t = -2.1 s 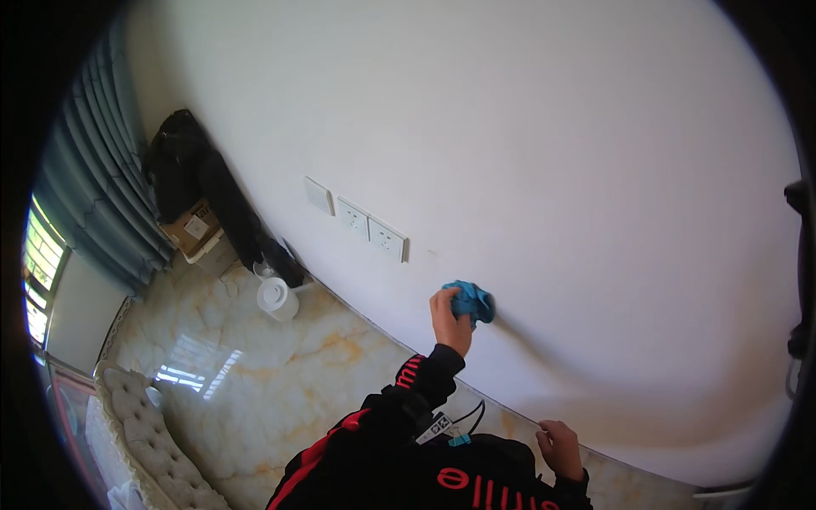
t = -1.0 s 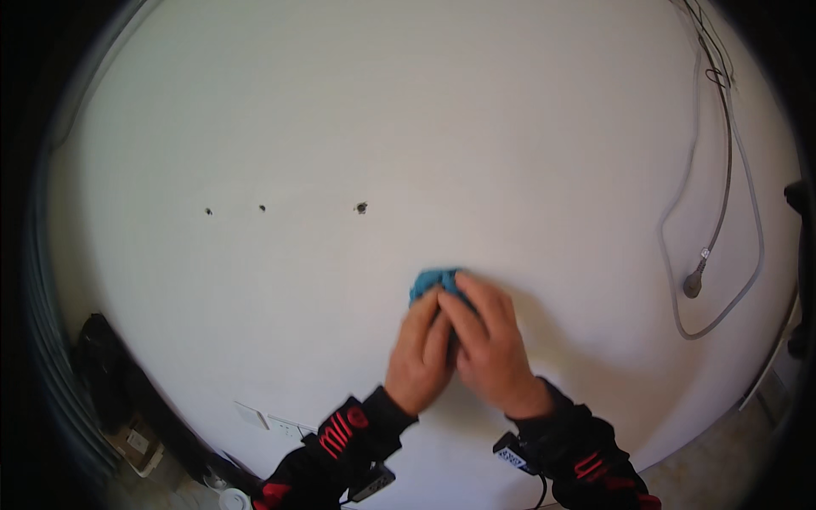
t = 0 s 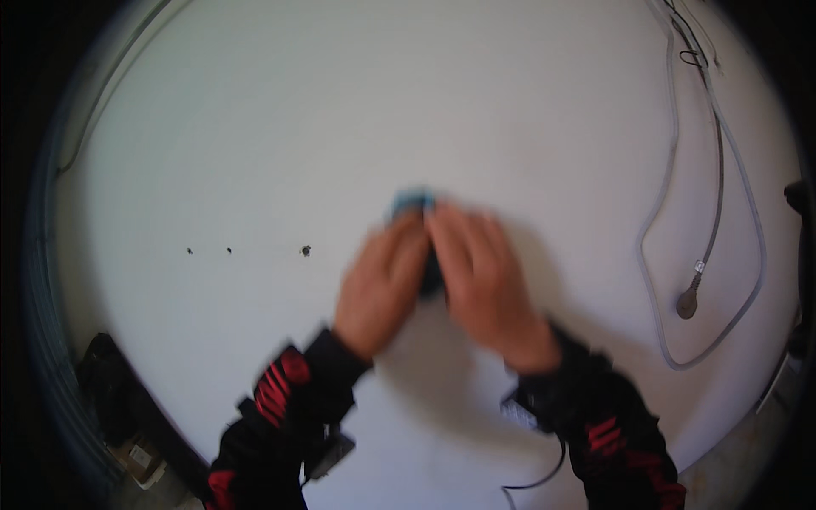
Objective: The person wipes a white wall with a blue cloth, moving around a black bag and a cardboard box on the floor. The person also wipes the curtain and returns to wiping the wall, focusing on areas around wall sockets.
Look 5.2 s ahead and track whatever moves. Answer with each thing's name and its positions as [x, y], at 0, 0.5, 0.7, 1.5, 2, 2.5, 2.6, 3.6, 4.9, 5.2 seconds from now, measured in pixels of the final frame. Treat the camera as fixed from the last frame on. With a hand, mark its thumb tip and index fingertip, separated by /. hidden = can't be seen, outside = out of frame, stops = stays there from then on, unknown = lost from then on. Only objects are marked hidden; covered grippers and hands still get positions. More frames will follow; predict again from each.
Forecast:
blue cloth: [417, 223] [441, 371] [442, 351] [481, 343] [482, 408] [427, 409] [440, 386] [253, 200] [237, 205] [247, 237]
left hand: [411, 259]/[425, 228] [443, 399]/[449, 378] [436, 396]/[437, 363] [425, 470]/[427, 454] [404, 488]/[405, 477] [362, 487]/[363, 477] [347, 483]/[350, 472] [229, 251]/[221, 217] [242, 238]/[242, 209] [258, 264]/[254, 233]
right hand: [445, 255]/[437, 220] [444, 408]/[447, 380] [429, 387]/[429, 361] [491, 352]/[488, 330] [486, 420]/[482, 403] [440, 415]/[425, 402] [449, 392]/[440, 374] [253, 223]/[249, 195] unknown

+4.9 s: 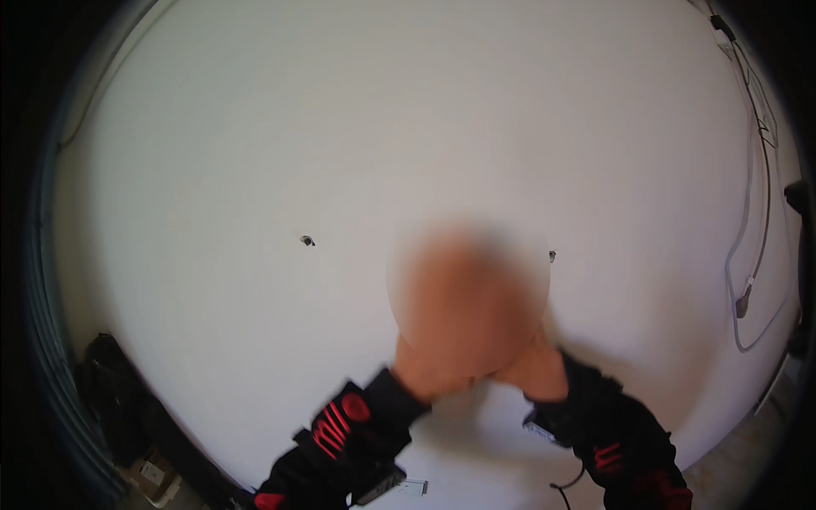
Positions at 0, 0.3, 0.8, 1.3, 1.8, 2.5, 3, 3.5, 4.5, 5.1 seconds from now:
blue cloth: [478, 249] [481, 316] [473, 300] [468, 336] [496, 348] [636, 184] [625, 232] [576, 294] [323, 371] [266, 341]
left hand: [513, 336]/[515, 268] [525, 375]/[523, 316] [511, 354]/[513, 298] [493, 386]/[501, 341] [536, 401]/[546, 352] [667, 246]/[675, 221] [651, 293]/[662, 264] [596, 356]/[612, 317] [348, 409]/[355, 371] [295, 382]/[287, 340]

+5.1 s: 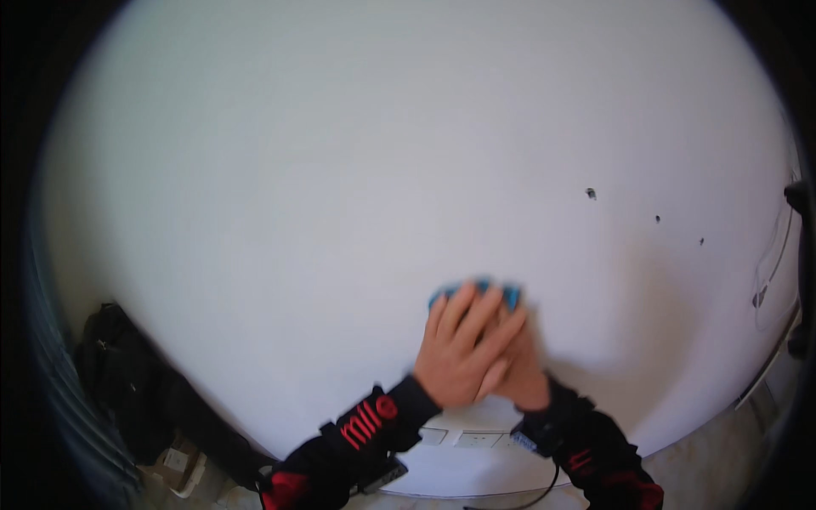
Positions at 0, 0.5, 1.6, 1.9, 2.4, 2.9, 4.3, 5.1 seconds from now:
blue cloth: [476, 301] [423, 203] [346, 206] [271, 260] [244, 287] [261, 328] [441, 224] [362, 388]
left hand: [516, 346]/[531, 298] [471, 289]/[463, 229] [358, 299]/[363, 254] [296, 320]/[290, 271] [258, 332]/[259, 291] [274, 356]/[275, 324] [371, 345]/[371, 292] [306, 479]/[307, 469]
right hand: [460, 346]/[469, 291] [429, 299]/[434, 236] [328, 299]/[337, 242] [273, 313]/[269, 261] [241, 330]/[234, 281] [281, 342]/[257, 311] [425, 271]/[445, 231] [370, 394]/[359, 368]

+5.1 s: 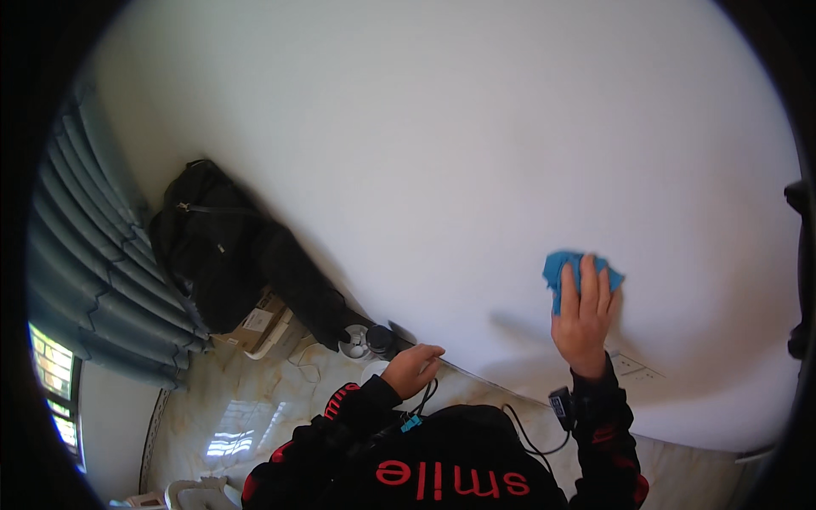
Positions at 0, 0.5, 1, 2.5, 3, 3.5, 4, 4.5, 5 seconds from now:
blue cloth: [578, 277] [471, 232] [380, 156] [208, 89] [184, 91] [213, 65] [208, 147] [224, 82] [228, 159]
left hand: [434, 364]/[438, 351] [366, 365]/[369, 354] [281, 354]/[285, 346] [228, 97]/[204, 85] [194, 95]/[183, 91] [219, 86]/[206, 71] [216, 145]/[206, 143] [228, 105]/[219, 88] [233, 162]/[225, 158]
right hand: [578, 286]/[588, 253] [490, 243]/[476, 209] [397, 171]/[374, 135] [355, 312]/[386, 299] [343, 327]/[361, 315] [333, 328]/[345, 315] [386, 415]/[399, 415] [372, 395]/[386, 393] [390, 407]/[399, 403]

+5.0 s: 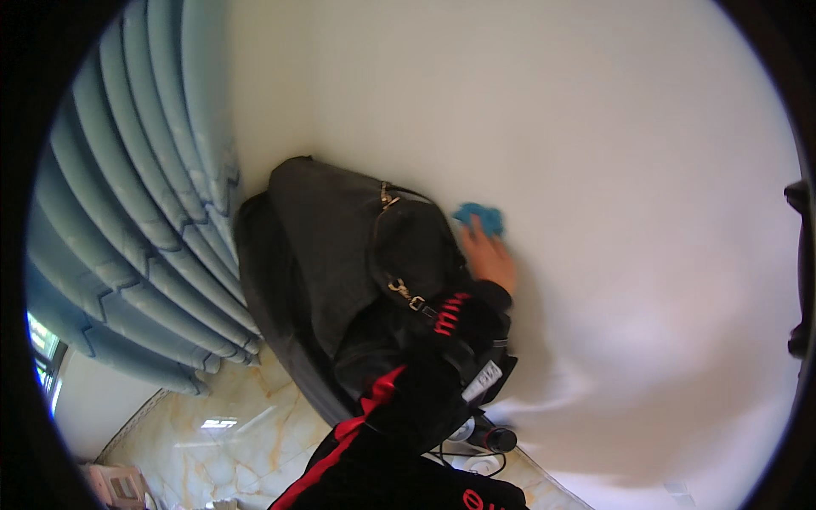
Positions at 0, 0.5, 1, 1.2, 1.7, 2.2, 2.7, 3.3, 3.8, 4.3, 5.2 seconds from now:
blue cloth: [479, 219] [409, 250] [363, 251] [417, 361] [393, 393] [394, 429] [367, 409] [349, 441] [306, 389] [335, 427] [77, 278]
left hand: [491, 234]/[471, 213] [396, 273]/[407, 256] [354, 290]/[364, 269] [378, 361]/[399, 348] [367, 391]/[380, 377] [372, 436]/[387, 433] [350, 420]/[361, 414] [332, 429]/[340, 426] [293, 388]/[299, 381] [319, 417]/[324, 416] [89, 304]/[84, 296]

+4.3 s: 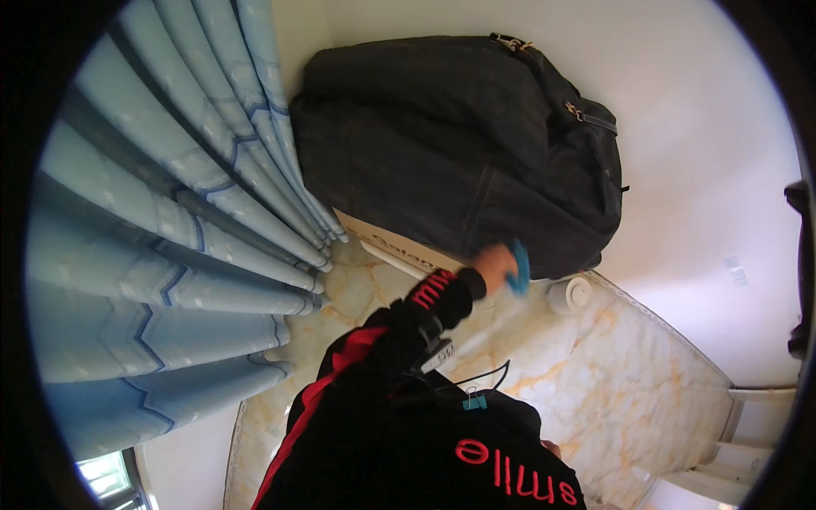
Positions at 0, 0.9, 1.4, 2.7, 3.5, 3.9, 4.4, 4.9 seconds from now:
blue cloth: [518, 268] [92, 330] [77, 298] [62, 247] [264, 279] [311, 223] [445, 253] [430, 140]
left hand: [494, 269]/[502, 264] [127, 352]/[115, 346] [103, 346]/[92, 339] [89, 287]/[80, 280] [253, 270]/[252, 260] [301, 221]/[296, 211] [434, 260]/[436, 252] [428, 174]/[425, 159]
right hand: [536, 444]/[536, 443] [500, 464]/[502, 469] [450, 471]/[454, 473] [415, 502]/[419, 500] [430, 473]/[434, 473] [436, 478]/[436, 477] [501, 469]/[499, 471] [524, 452]/[522, 451]

